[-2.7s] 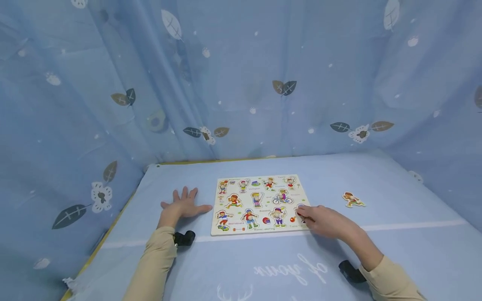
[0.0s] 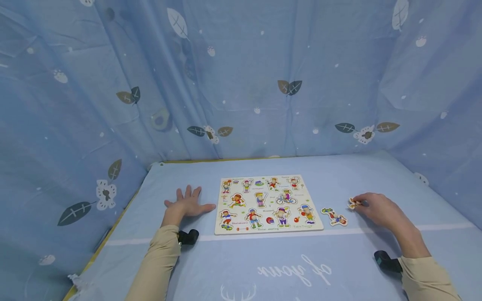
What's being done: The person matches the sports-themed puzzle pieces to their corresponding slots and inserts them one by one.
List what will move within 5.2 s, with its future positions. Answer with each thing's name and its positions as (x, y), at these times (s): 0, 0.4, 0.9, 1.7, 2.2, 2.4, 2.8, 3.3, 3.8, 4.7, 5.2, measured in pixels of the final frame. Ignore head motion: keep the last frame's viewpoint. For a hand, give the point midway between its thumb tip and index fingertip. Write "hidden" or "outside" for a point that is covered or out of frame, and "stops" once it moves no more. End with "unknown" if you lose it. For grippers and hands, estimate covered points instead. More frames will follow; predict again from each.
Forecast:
runner puzzle piece: (355, 203) (353, 201) (333, 190) (262, 180) (245, 184) (239, 190) (237, 199) stops
right hand: (354, 208) (351, 206) (329, 194) (259, 183) (240, 186) (234, 192) (233, 201) (233, 205) (232, 201) (232, 203) (243, 204)

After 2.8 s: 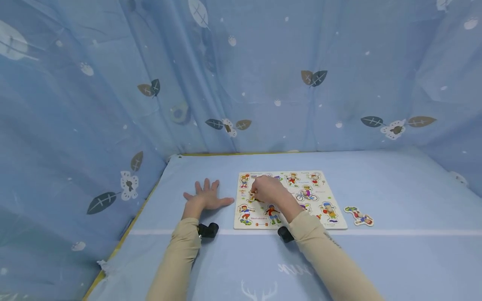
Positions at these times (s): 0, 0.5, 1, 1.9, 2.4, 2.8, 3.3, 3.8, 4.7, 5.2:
right hand: (252, 196) (252, 200) (251, 196) (250, 198) (263, 200) (306, 206) (352, 217) (356, 225) stops

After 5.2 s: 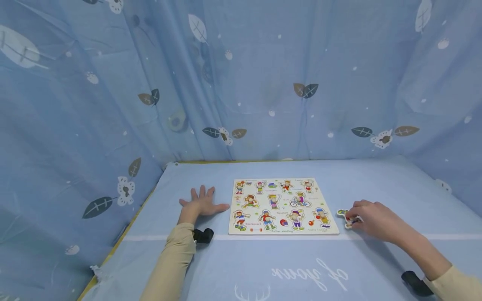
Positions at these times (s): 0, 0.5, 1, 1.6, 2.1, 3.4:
skateboarder puzzle piece: (349, 219) (347, 217) (324, 214) (292, 214) (260, 217) (241, 222)
right hand: (347, 228) (343, 222) (322, 217) (289, 213) (257, 215) (237, 222)

